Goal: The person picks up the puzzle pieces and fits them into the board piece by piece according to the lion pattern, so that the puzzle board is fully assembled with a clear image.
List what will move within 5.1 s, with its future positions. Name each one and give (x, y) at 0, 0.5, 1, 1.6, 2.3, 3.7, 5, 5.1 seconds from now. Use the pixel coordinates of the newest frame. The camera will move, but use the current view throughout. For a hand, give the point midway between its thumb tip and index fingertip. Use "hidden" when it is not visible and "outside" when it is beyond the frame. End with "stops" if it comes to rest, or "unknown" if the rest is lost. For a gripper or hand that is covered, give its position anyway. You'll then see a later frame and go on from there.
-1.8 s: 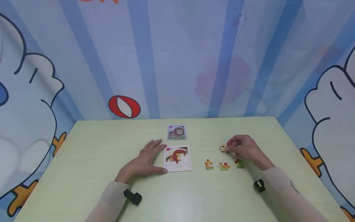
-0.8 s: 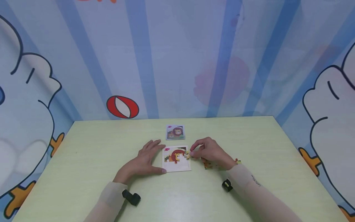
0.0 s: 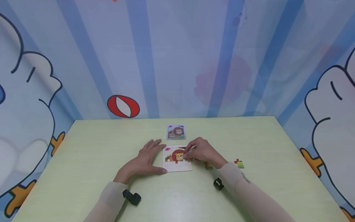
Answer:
orange lion cub puzzle piece: (208, 166) (208, 166) (208, 166) (208, 166) (208, 165) (203, 158) (170, 162) (170, 163)
right hand: (183, 152) (183, 151) (183, 151) (197, 147) (206, 156) (201, 151) (170, 156) (169, 157)

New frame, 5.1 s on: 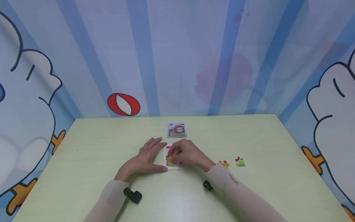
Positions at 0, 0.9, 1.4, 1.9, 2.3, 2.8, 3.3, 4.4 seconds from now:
right hand: (170, 155) (170, 156) (171, 155) (180, 151) (191, 146) (208, 144) (218, 154) (219, 157)

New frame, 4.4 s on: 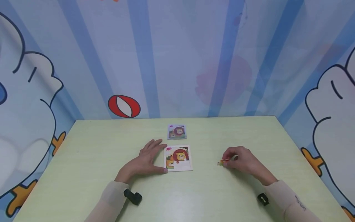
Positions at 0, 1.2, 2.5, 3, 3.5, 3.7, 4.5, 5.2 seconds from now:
orange and green puzzle piece: (222, 162) (203, 153) (181, 158) (179, 162) (178, 164) stops
right hand: (219, 159) (201, 150) (183, 153) (179, 155) (179, 158) (179, 158) (179, 159) (194, 150)

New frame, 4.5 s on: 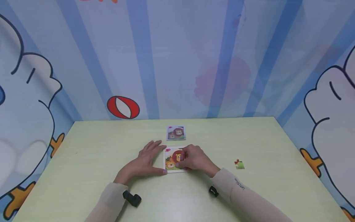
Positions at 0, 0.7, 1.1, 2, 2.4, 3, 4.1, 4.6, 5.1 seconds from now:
green and red corner puzzle piece: (239, 164) (239, 164) (239, 164) (240, 164) (239, 162) (236, 157) (212, 154) (198, 156) (189, 158)
right hand: (179, 160) (194, 151) (210, 147) (234, 158) (232, 159) (230, 151) (208, 148) (196, 150) (187, 153)

